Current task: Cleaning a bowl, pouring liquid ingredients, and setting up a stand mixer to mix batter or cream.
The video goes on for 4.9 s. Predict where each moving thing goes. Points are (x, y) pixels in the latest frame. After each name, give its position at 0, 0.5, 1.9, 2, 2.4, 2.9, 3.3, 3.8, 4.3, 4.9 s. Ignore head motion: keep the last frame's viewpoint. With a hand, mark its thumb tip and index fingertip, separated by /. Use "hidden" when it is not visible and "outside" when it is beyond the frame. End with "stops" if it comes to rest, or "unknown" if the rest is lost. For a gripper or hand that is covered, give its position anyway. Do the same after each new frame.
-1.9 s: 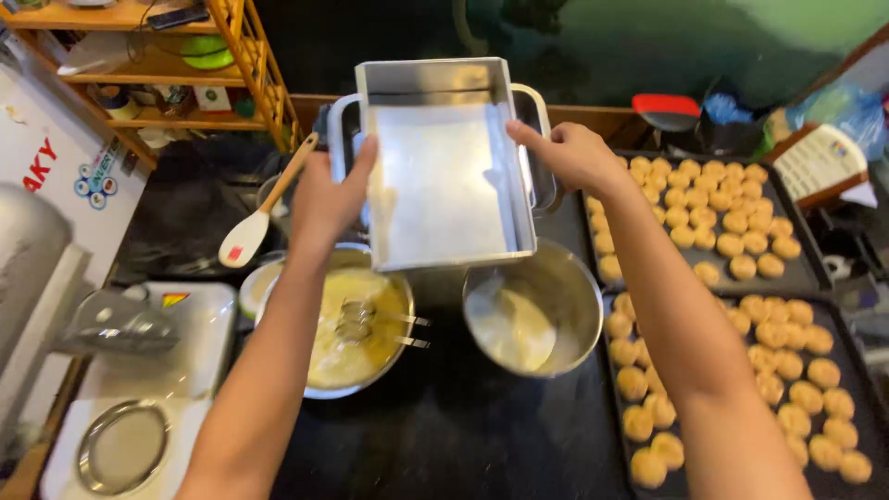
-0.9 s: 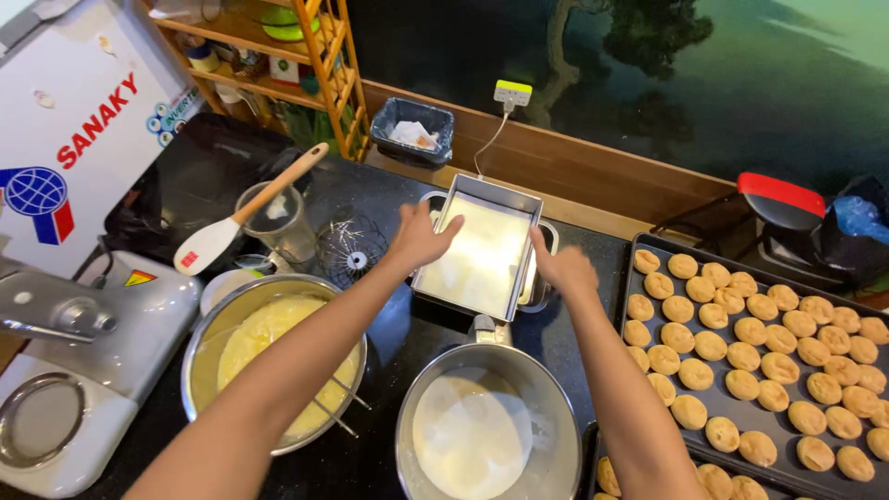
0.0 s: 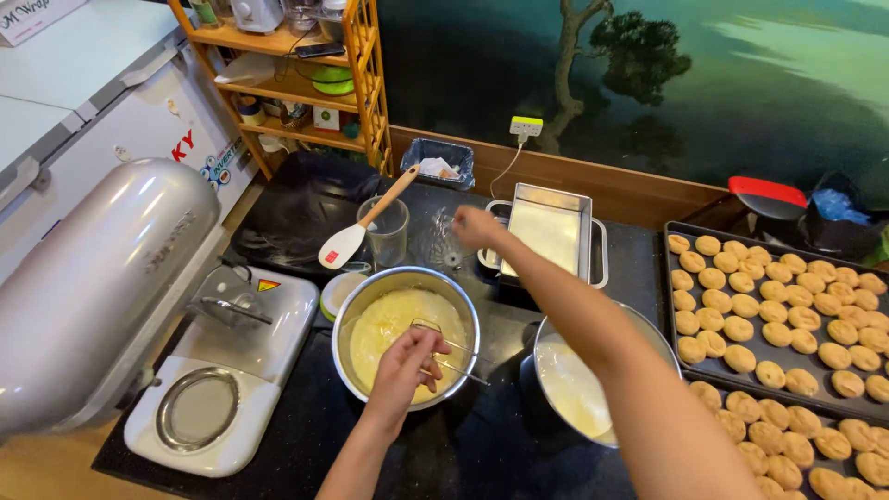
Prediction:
wire whisk attachment: (444, 239) (459, 310) outside outside outside outside outside outside (727, 484) (466, 451)
steel mixer bowl with handle: (597, 375) (597, 375) (597, 375) (597, 375) (597, 375) (597, 375) (564, 354) (592, 407) (586, 435) outside
silver tilt-head stand mixer: (139, 306) (139, 306) (147, 279) (145, 268) (103, 244) stops
left hand: (427, 333)/(437, 338) (391, 286)/(437, 310) outside outside (91, 446)/(102, 412) (578, 404)/(557, 375) (577, 268)/(571, 277) (545, 370)/(517, 376) (540, 430)/(518, 452) (234, 461)/outside
right hand: (453, 228)/(457, 224) (482, 309)/(482, 301) outside outside outside (568, 485)/(512, 447) outside outside outside/(797, 458) (470, 416)/(442, 418)

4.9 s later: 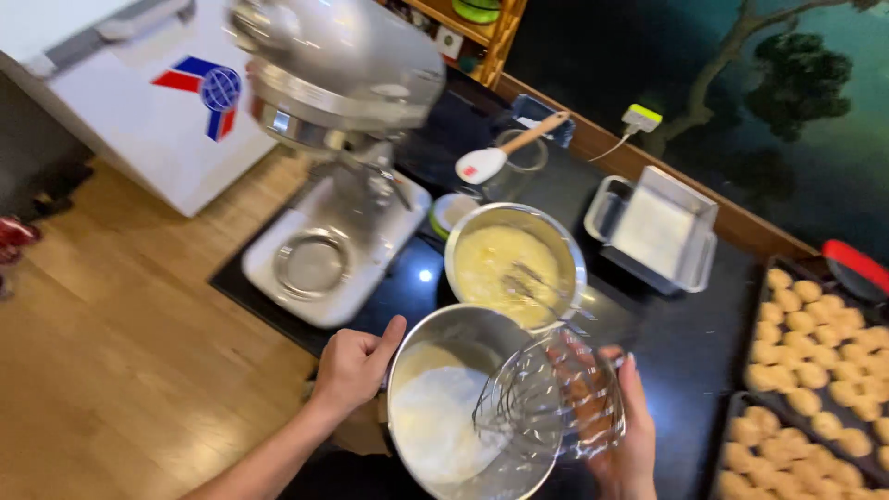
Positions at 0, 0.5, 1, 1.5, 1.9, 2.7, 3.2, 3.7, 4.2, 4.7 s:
wire whisk attachment: (550, 399) (345, 269) (295, 241) (275, 231) (290, 229) (286, 229) (281, 232) (282, 229) (293, 233) (292, 226)
steel mixer bowl with handle: (472, 404) (324, 288) (304, 247) (299, 235) (298, 232) (281, 228) (265, 230) stops
left hand: (403, 325)/(382, 372) (233, 210)/(221, 261) (240, 162)/(229, 205) (252, 152)/(235, 192) (219, 201)/(217, 224) (225, 268)/(201, 208) (269, 256)/(235, 211) (240, 232)/(240, 194) (251, 230)/(263, 198) (221, 170)/(233, 156)
right hand: (633, 363)/(602, 356) (418, 248)/(406, 241) (346, 231)/(344, 221) (309, 230)/(315, 218) (287, 199)/(308, 191) (286, 176)/(322, 204) (289, 177)/(325, 206) (305, 191)/(314, 194) (304, 189)/(304, 182) (307, 180)/(315, 184)

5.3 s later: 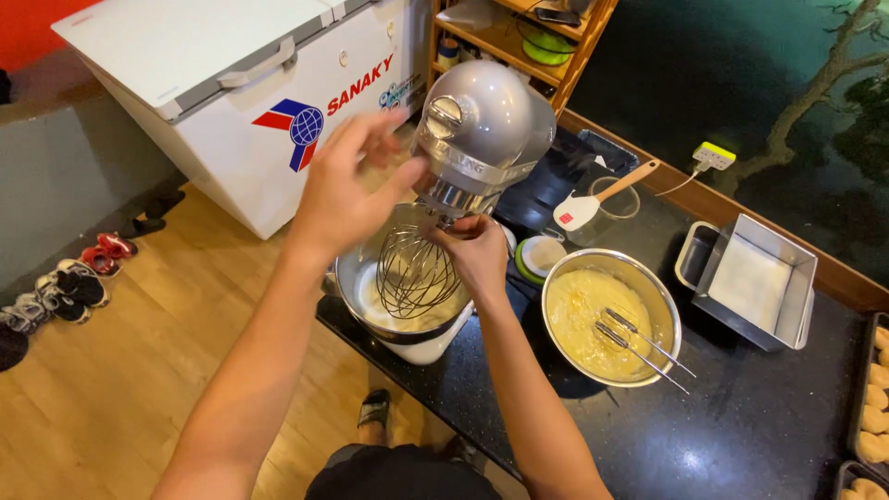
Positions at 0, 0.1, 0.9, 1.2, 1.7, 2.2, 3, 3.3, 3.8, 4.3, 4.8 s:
wire whisk attachment: (418, 269) (419, 269) (428, 288) stops
silver tilt-head stand mixer: (482, 142) (481, 141) (455, 179) (449, 183) stops
left hand: (417, 167)/(401, 118) (464, 139)/(438, 69) (396, 263)/(367, 233) (388, 277)/(358, 249) (389, 274)/(358, 248) (384, 280)/(354, 251) (374, 313)/(321, 248) (400, 334)/(346, 233) stops
right hand: (428, 229)/(460, 234) (439, 237)/(469, 238) (493, 251)/(514, 239) (491, 252)/(509, 243) (504, 217)/(512, 220) (538, 199)/(528, 211) (499, 242)/(489, 244) (477, 235)/(487, 230) (484, 229)/(482, 232) (490, 221)/(474, 248) (486, 222)/(479, 245)

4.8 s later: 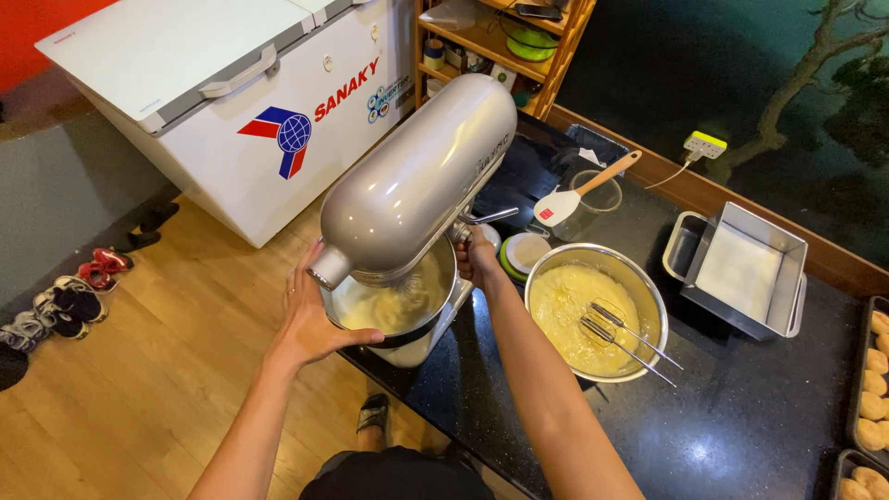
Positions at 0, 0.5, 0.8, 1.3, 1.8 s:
left hand: (380, 340)/(316, 242) (380, 339)/(315, 244) (379, 339)/(313, 245) (378, 340)/(331, 248) (374, 339)/(341, 257)
right hand: (470, 222)/(464, 246) (473, 222)/(459, 248) (477, 221)/(459, 250) (470, 333)/(459, 355) (474, 360)/(468, 380)

